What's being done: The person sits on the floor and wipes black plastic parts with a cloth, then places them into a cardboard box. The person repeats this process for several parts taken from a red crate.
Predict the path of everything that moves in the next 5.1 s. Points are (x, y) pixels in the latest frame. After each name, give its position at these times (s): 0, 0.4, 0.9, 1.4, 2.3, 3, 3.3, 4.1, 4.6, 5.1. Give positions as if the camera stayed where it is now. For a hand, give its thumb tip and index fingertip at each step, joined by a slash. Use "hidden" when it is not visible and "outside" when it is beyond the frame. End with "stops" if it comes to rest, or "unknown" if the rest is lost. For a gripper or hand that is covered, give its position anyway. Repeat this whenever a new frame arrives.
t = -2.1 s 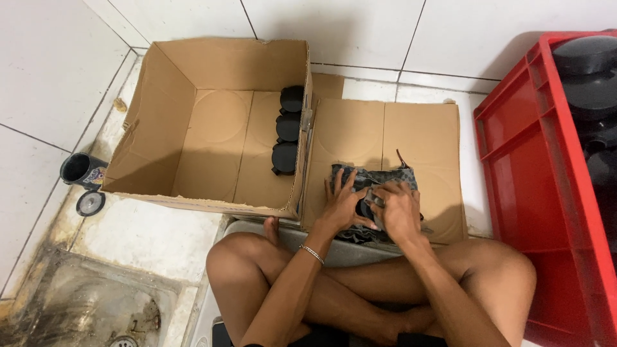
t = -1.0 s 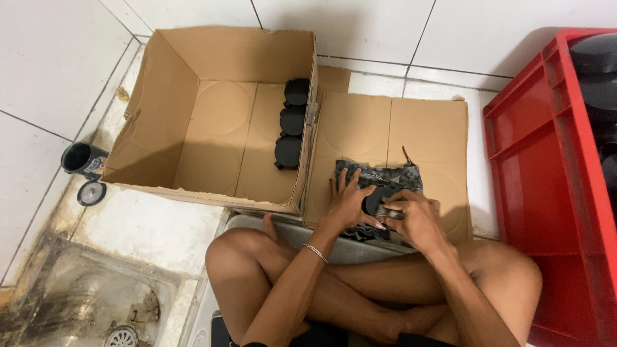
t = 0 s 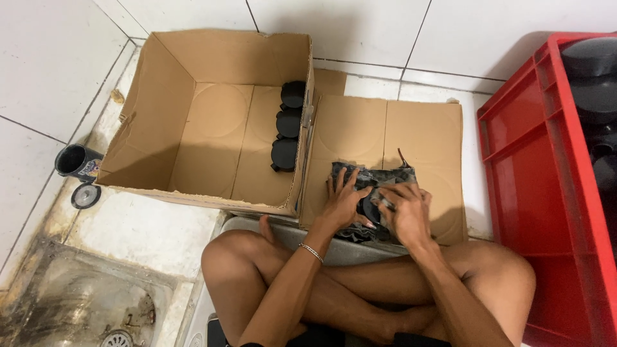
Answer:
grey wiping cloth: (386, 205) (395, 212) (394, 218) (385, 222) (386, 203) (381, 202) (393, 210) (380, 202) (384, 201) (395, 207)
right hand: (377, 205)/(378, 195) (387, 210)/(389, 201) (383, 220)/(388, 210) (373, 226)/(378, 215) (377, 200)/(381, 192) (369, 209)/(372, 201) (386, 204)/(392, 195) (367, 211)/(369, 195) (372, 202)/(373, 192) (388, 200)/(391, 189)

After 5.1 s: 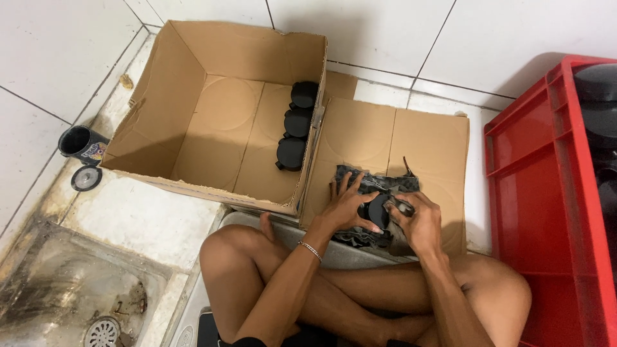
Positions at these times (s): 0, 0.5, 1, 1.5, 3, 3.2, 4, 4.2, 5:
right hand: (391, 207)/(395, 197) (388, 213)/(397, 205) (384, 218)/(390, 209) (375, 228)/(378, 217) (374, 214)/(374, 204) (381, 225)/(387, 213) (391, 210)/(397, 200) (373, 220)/(377, 212) (388, 221)/(393, 205)

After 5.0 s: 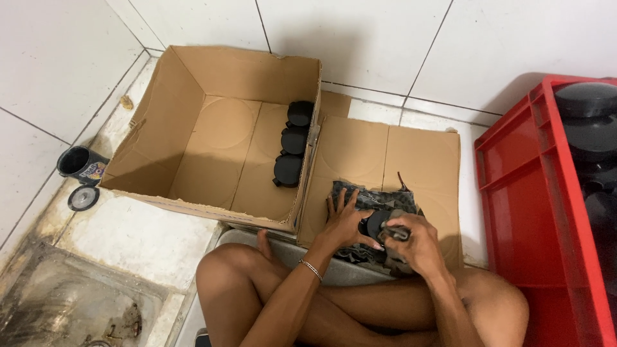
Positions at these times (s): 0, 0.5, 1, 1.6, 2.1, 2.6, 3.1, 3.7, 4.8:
round black plastic part: (377, 224) (370, 226) (373, 226) (375, 225) (380, 225) (382, 215) (371, 211) (372, 215) (377, 218)
grey wiping cloth: (396, 235) (388, 227) (389, 224) (394, 228) (404, 241) (407, 236) (392, 219) (394, 224) (400, 226)
left hand: (380, 249)/(375, 212) (380, 248)/(370, 212) (380, 249)/(373, 213) (382, 250)/(373, 214) (382, 250)/(373, 213) (371, 221)/(380, 197) (376, 220)/(377, 200) (376, 222)/(378, 206) (382, 227)/(385, 211)
right hand: (384, 236)/(388, 220) (375, 245)/(375, 231) (379, 225)/(380, 213) (384, 226)/(388, 214) (398, 229)/(404, 218) (405, 220)/(414, 213) (377, 224)/(379, 214) (388, 213)/(388, 198) (392, 214)/(395, 202)

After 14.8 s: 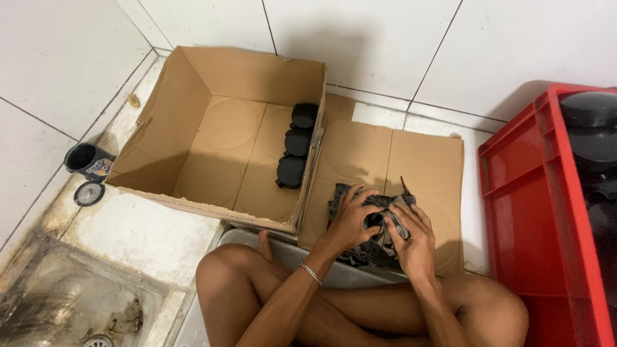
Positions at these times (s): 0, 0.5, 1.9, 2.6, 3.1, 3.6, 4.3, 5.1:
round black plastic part: (374, 219) (374, 219) (376, 208) (377, 209) (378, 208) (374, 207) (373, 213) (372, 207)
left hand: (378, 228)/(381, 212) (374, 230)/(378, 215) (375, 220)/(372, 206) (375, 222)/(376, 209) (373, 221)/(374, 207) (374, 219)/(372, 204) (378, 224)/(379, 201) (375, 217)/(372, 200)
right hand: (386, 218)/(389, 204) (387, 216)/(392, 201) (386, 225)/(388, 215) (389, 224)/(391, 217) (389, 226)/(390, 220) (389, 226)/(391, 211) (397, 220)/(392, 207) (390, 222)/(385, 209)

